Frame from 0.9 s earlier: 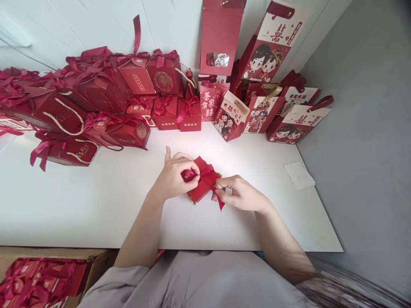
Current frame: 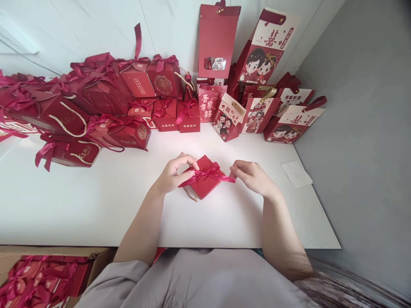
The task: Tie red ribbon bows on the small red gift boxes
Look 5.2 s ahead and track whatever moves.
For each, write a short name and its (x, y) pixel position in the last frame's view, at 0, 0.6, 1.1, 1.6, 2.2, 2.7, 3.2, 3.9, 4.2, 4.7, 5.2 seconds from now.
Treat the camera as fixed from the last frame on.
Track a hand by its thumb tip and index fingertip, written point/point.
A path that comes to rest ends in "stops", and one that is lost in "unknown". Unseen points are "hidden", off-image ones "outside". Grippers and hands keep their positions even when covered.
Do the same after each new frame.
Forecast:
small red gift box with ribbon bow and rope handles: (204, 177) (208, 182) (205, 181) (203, 177) (202, 176) (205, 179) (208, 184) (213, 182) (214, 182) (210, 178) (211, 168)
left hand: (195, 171)/(196, 171) (200, 174)/(203, 174) (201, 168)/(203, 169) (195, 166)/(199, 166) (195, 163)/(196, 160) (206, 175)/(206, 175) (206, 181)/(208, 181) (193, 184)/(190, 187) (195, 195)/(194, 199) (191, 169)/(193, 168) (189, 170)/(185, 177)
right hand: (231, 168)/(234, 177) (219, 171)/(223, 179) (217, 175)/(219, 185) (215, 173)/(217, 183) (214, 171)/(216, 177) (215, 169)/(219, 180) (214, 168)/(219, 179) (235, 195)/(218, 157) (238, 166)/(214, 155) (227, 197)/(219, 153) (222, 186)/(221, 151)

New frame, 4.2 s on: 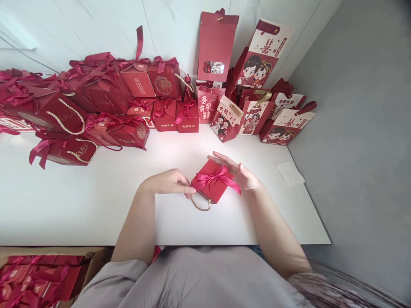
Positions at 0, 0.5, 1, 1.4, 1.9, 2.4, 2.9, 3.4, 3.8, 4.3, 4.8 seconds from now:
small red gift box with ribbon bow and rope handles: (213, 181) (209, 177) (210, 167) (209, 166) (207, 165) (206, 165) (209, 165) (211, 157) (207, 153) (208, 157) (208, 153)
left hand: (195, 193)/(193, 197) (190, 167)/(193, 166) (189, 168)/(185, 176) (190, 179)/(188, 185) (176, 157)/(180, 151) (198, 161)/(198, 161) (194, 169)/(191, 146) (205, 158)/(204, 149) (195, 151)/(199, 151) (198, 158)/(203, 151) (197, 155)/(202, 151)
right hand: (237, 164)/(213, 154) (226, 195)/(218, 153) (221, 184)/(220, 151) (220, 183)/(219, 151) (217, 181)/(219, 149) (215, 182)/(217, 150) (219, 178)/(222, 146) (227, 153)/(221, 142) (224, 155)/(218, 143) (224, 157)/(219, 145) (224, 154)/(218, 148)

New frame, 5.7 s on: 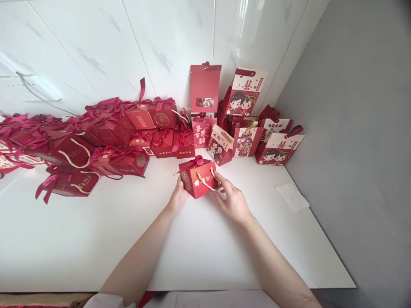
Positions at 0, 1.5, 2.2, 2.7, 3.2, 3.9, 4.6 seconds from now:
left hand: (182, 179)/(190, 168) (183, 181)/(195, 173) (184, 182)/(195, 174) (176, 178)/(201, 181) (179, 177)/(207, 187) (180, 176)/(204, 180) (181, 176)/(205, 181)
right hand: (216, 192)/(214, 174) (211, 198)/(214, 173) (208, 197)/(212, 176) (211, 195)/(210, 183) (211, 195)/(215, 177) (210, 192)/(215, 174) (210, 192)/(216, 174)

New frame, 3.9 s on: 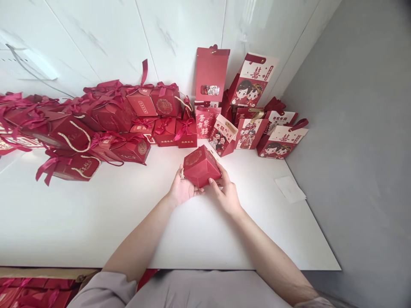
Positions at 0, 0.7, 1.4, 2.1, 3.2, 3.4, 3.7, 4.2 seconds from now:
small red gift box with ribbon bow and rope handles: (202, 167) (202, 167) (202, 167) (202, 166) (202, 167) (200, 166) (200, 181) (201, 182)
left hand: (182, 164)/(205, 169) (182, 164)/(206, 170) (182, 164)/(206, 170) (182, 164)/(206, 170) (198, 182)/(189, 157) (200, 188)/(189, 158) (192, 194)/(196, 166) (177, 166)/(180, 170)
right hand: (211, 180)/(217, 163) (211, 180)/(217, 163) (211, 180)/(217, 163) (211, 180)/(217, 163) (214, 178)/(215, 163) (215, 178)/(212, 168) (232, 170)/(229, 170) (231, 167)/(227, 175)

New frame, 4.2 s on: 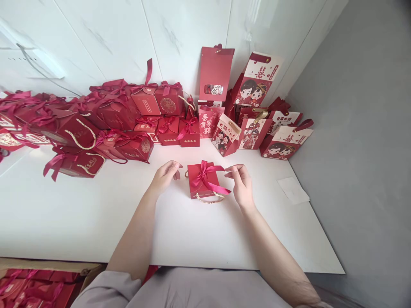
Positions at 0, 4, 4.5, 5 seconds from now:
small red gift box with ribbon bow: (168, 131) (168, 131) (168, 131) (168, 145)
right hand: (234, 167)/(230, 175) (213, 180)/(214, 188) (211, 181)/(212, 189) (209, 184)/(211, 191)

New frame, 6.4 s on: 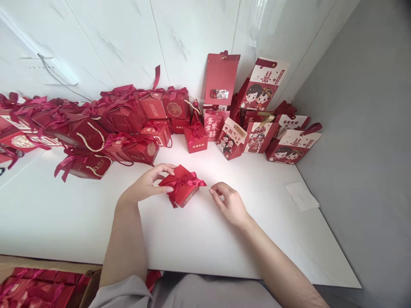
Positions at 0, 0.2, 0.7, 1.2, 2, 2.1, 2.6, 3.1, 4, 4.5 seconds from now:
small red gift box with ribbon bow: (182, 186) (194, 192) (197, 196) (210, 195) (209, 191) (208, 192) (208, 190) (208, 189) stops
left hand: (176, 186)/(175, 176) (189, 191)/(188, 180) (197, 195)/(194, 186) (205, 198)/(200, 193) (197, 174)/(205, 173) (197, 175)/(205, 174) (196, 176)/(201, 188) (196, 176)/(200, 190) (193, 174)/(193, 187) (196, 175)/(199, 185)
right hand: (213, 190)/(212, 195) (221, 184)/(218, 188) (213, 203)/(217, 198) (232, 178)/(234, 179) (222, 197)/(224, 187) (206, 216)/(204, 196) (209, 209)/(206, 206) (200, 226)/(209, 222) (199, 224)/(192, 212) (202, 214)/(195, 213)

